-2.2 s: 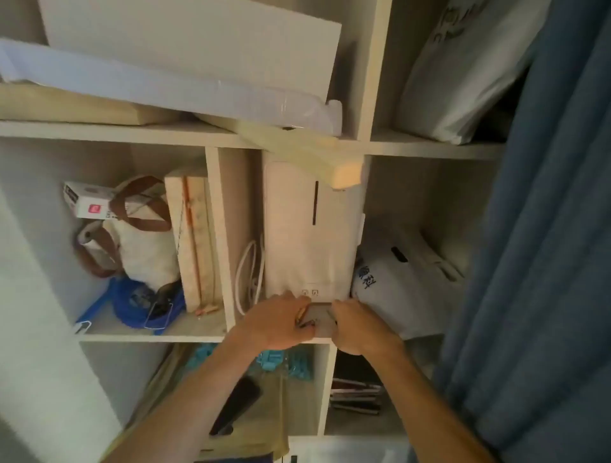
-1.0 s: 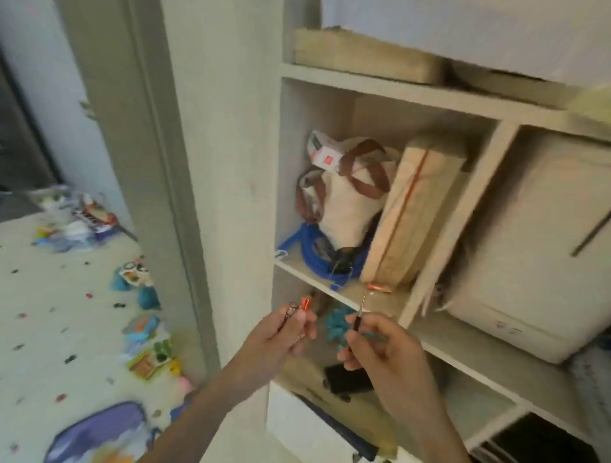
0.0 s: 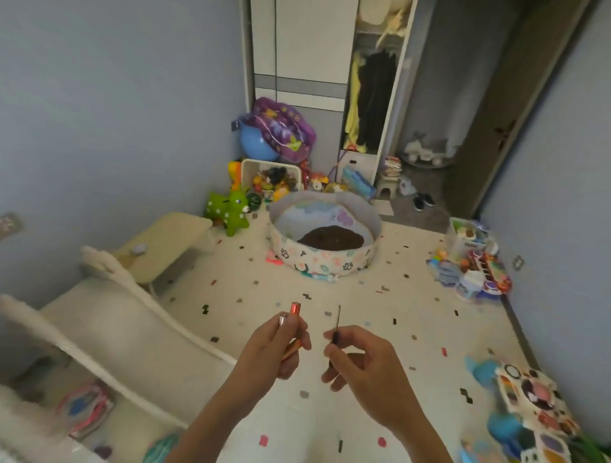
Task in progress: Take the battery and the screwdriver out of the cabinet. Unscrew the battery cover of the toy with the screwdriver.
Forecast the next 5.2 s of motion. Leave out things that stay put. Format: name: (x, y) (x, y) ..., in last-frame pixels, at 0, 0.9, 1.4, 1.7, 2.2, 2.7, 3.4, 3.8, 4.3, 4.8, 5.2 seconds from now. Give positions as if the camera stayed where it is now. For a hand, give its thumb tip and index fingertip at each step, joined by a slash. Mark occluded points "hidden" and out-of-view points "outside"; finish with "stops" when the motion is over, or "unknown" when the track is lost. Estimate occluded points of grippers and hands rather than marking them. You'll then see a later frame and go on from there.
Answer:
small black-handled screwdriver: (336, 331) (225, 137) (162, 143) (149, 176) (161, 230) (160, 236) (161, 232) stops
white toy airplane: (138, 250) (138, 250) (138, 250) (138, 250) (138, 250) (138, 250) (138, 250) (142, 246) (151, 240) stops
white battery cover: hidden hidden hidden hidden (139, 247) (139, 247) (142, 244) (144, 243) (152, 237) stops
dark blue AA battery: (283, 320) (197, 134) (144, 149) (133, 185) (151, 219) (165, 244) stops
orange AA battery: (294, 311) (200, 131) (145, 148) (134, 183) (163, 238) stops
orange AA battery: (291, 350) (205, 142) hidden hidden hidden hidden (159, 244) stops
left hand: (293, 313)/(304, 335) (200, 131)/(208, 143) (146, 149)/(153, 155) (134, 185)/(141, 186) (163, 241)/(164, 242) (165, 245)/(163, 243) (156, 237)/(145, 235) (153, 240)/(140, 240) (160, 238)/(151, 232) stops
right hand: (331, 345)/(329, 339) (226, 140)/(224, 140) (164, 146)/(163, 146) (151, 177)/(152, 178) (164, 232)/(163, 232) (163, 237)/(162, 237) (164, 234)/(162, 232) (167, 226)/(165, 227) (166, 226)/(165, 225) (166, 227)/(164, 227) (164, 226)/(170, 227)

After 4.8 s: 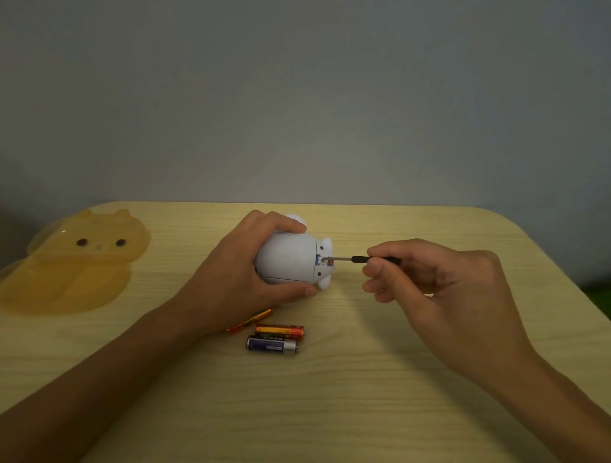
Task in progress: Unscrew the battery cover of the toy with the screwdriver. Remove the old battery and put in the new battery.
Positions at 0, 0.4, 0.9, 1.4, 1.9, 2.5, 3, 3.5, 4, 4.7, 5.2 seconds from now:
small black-handled screwdriver: (361, 259) (346, 265) (346, 274) (358, 265) (355, 257) (371, 269) (378, 297) hidden hidden hidden hidden
white toy airplane: (291, 260) (294, 260) (298, 264) (298, 264) (296, 262) (297, 263) (298, 260) (303, 248) (306, 245) (328, 243) (329, 272)
white battery cover: (288, 257) (292, 257) (296, 262) (295, 262) (292, 260) (292, 260) (293, 259) (294, 246) (286, 242) (276, 215) (257, 249)
dark blue AA battery: hidden hidden hidden hidden hidden hidden hidden hidden hidden (328, 226) (326, 256)
orange AA battery: hidden hidden hidden hidden hidden hidden hidden hidden hidden (323, 242) (325, 271)
dark blue AA battery: hidden hidden hidden hidden hidden hidden hidden hidden hidden (319, 256) (325, 285)
left hand: (310, 293)/(302, 232) (315, 295)/(307, 232) (319, 299)/(311, 235) (318, 299)/(308, 234) (316, 296)/(307, 232) (315, 296)/(308, 233) (317, 292)/(306, 231) (324, 279)/(308, 219) (313, 256)/(320, 222) (277, 216)/(289, 188) (276, 247)/(276, 219)
right hand: (375, 267)/(369, 256) (360, 257)/(392, 283) (352, 260)/(354, 261) (349, 263)/(356, 260) (367, 254)/(364, 256) (389, 270)/(374, 256) (388, 298)/(374, 292) (339, 259)/(326, 223) (319, 260)/(320, 220) (355, 250)/(346, 218) (371, 267)/(340, 252)

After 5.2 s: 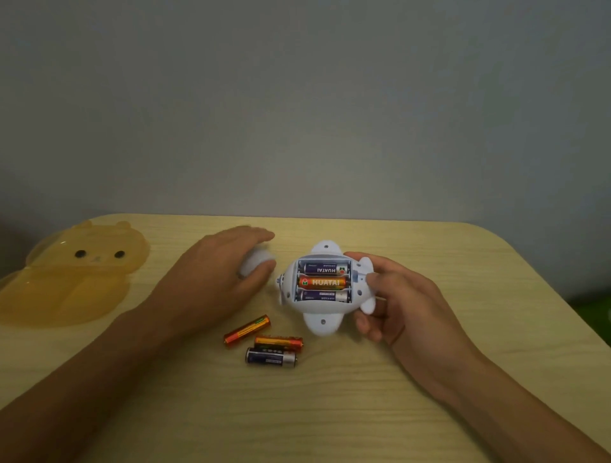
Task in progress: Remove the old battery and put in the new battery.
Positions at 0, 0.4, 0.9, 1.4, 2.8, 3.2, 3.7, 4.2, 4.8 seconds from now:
white toy airplane: (325, 284) (328, 309) (325, 323) (330, 305) (331, 301) (334, 304) (333, 314) (331, 301) (332, 298)
white battery cover: (255, 261) (276, 263) stops
yellow bear-shaped plastic case: (73, 274) (73, 274) (73, 274) (73, 274) (213, 284) (195, 281) stops
dark blue AA battery: (323, 268) (316, 289) (307, 295) (226, 212) (243, 282) hidden hidden hidden (220, 289)
orange AA battery: (322, 283) (330, 301) (329, 317) (328, 302) (328, 299) (336, 299) (327, 305) (324, 266) (187, 282)
dark blue AA battery: (322, 296) (331, 316) (325, 335) (332, 316) (333, 313) (332, 313) (330, 311) stops
left hand: (274, 259)/(273, 232) (332, 296)/(340, 281) (336, 294)/(328, 290) (224, 224)/(231, 202) (254, 285)/(255, 269) (339, 298)/(346, 288) (350, 306)/(340, 300) (315, 273)/(323, 253) (192, 285)/(204, 273)
right hand: (366, 278)/(337, 264) (367, 285)/(333, 283) (363, 292)/(331, 290) (372, 284)/(339, 274) (369, 287)/(342, 274) (372, 284)/(338, 275) (364, 287)/(337, 281) (368, 284)/(339, 273) (376, 285)/(342, 276)

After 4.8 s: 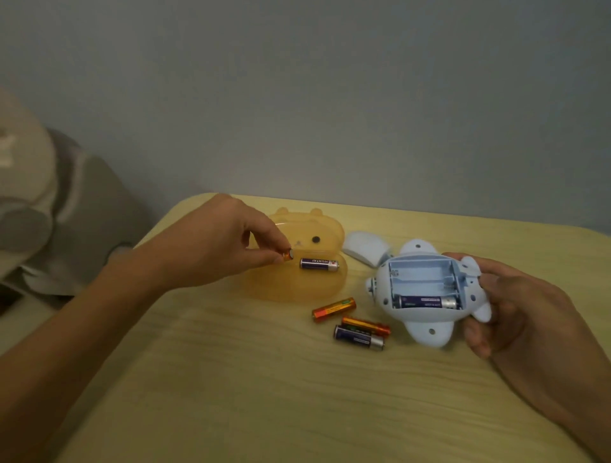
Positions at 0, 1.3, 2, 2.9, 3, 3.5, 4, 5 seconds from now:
white toy airplane: (426, 288) (436, 310) (423, 289) (427, 289) (427, 289) (425, 285) (429, 288) (429, 290)
dark blue AA battery: (359, 338) (359, 338) (359, 338) (359, 338) (359, 338) (355, 369) (419, 268) (429, 287)
dark blue AA battery: (425, 302) (442, 307) (411, 256) (314, 269) (312, 271) (312, 271) hidden hidden
left hand: (285, 259)/(295, 250) (440, 290)/(445, 302) (403, 261)/(410, 238) (329, 282)/(336, 268) (349, 295)/(355, 278) (380, 382)/(382, 370) (414, 279)/(443, 234) (432, 306)/(434, 293)

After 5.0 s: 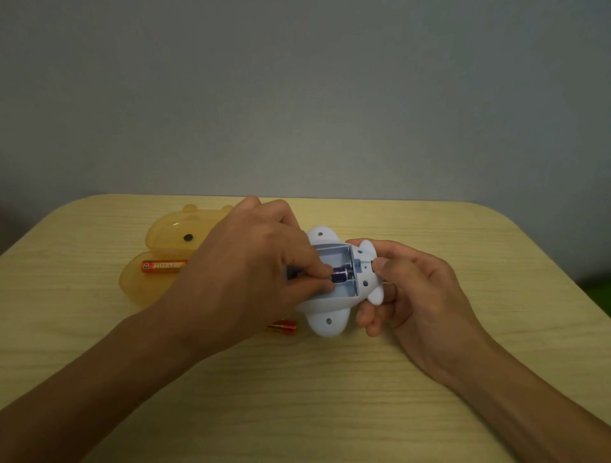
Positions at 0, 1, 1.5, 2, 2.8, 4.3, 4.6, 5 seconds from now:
white toy airplane: (329, 278) (336, 257) (328, 281) (327, 282) (327, 275) (320, 290) (320, 297) (318, 298)
dark blue AA battery: (329, 275) (335, 255) (307, 267) (314, 270) (326, 274) (315, 289) (318, 294) (320, 295)
orange AA battery: (281, 327) (280, 325) (345, 271) (338, 278) (329, 286) (321, 301) (318, 305) (316, 310)
orange AA battery: (242, 310) (242, 310) (242, 310) (242, 310) (242, 310) (319, 259) (303, 273) (312, 275)
left hand: (333, 294)/(333, 280) (298, 345)/(307, 329) (346, 275)/(354, 258) (340, 289)/(347, 285) (275, 264)/(281, 258) (315, 266)/(320, 243) (325, 268)/(334, 255) (323, 273)/(320, 271)
right hand: (372, 263)/(342, 253) (382, 250)/(361, 237) (370, 259)/(344, 250) (370, 262)/(345, 251) (375, 260)/(351, 250) (366, 269)/(336, 257) (364, 271)/(336, 258) (362, 274)/(336, 260)

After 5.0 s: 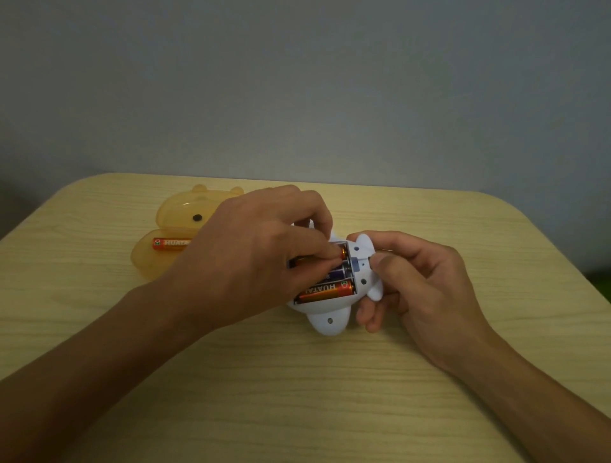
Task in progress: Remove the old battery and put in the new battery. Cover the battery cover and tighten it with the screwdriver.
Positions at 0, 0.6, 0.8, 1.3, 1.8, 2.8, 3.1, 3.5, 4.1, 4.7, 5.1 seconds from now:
white toy airplane: (327, 279) (348, 271) (347, 270) (352, 267) (370, 271) (372, 281) (368, 282) (365, 278) (362, 277) (371, 276) (339, 262)
white battery cover: hidden (291, 223) (297, 225) (297, 244) (287, 264) (368, 245) (386, 259) (361, 271) (358, 270) (374, 269) (346, 258)
dark blue AA battery: (331, 274) (346, 271) (345, 268) (350, 265) (369, 269) (378, 276) hidden hidden hidden hidden hidden
orange AA battery: (326, 290) (350, 284) (349, 280) (354, 277) (373, 280) (377, 285) hidden hidden hidden hidden hidden
orange AA battery: (323, 256) (343, 254) (344, 251) (350, 248) (368, 252) hidden hidden hidden hidden hidden hidden
left hand: (334, 253)/(330, 253) (290, 228)/(308, 191) (292, 241)/(316, 199) (316, 248)/(330, 219) (285, 223)/(294, 225) (366, 276)/(375, 207) (378, 293)/(382, 225) (360, 296)/(361, 237) (354, 296)/(358, 238) (371, 303)/(373, 229) (345, 286)/(344, 217)
right hand: (372, 256)/(347, 241) (392, 254)/(365, 246) (392, 250)/(366, 245) (400, 251)/(371, 243) (417, 253)/(390, 246) (416, 259)/(394, 254) (413, 258)/(391, 260) (410, 265)/(386, 256) (403, 258)/(383, 253) (431, 260)/(398, 254) (447, 281)/(438, 256)

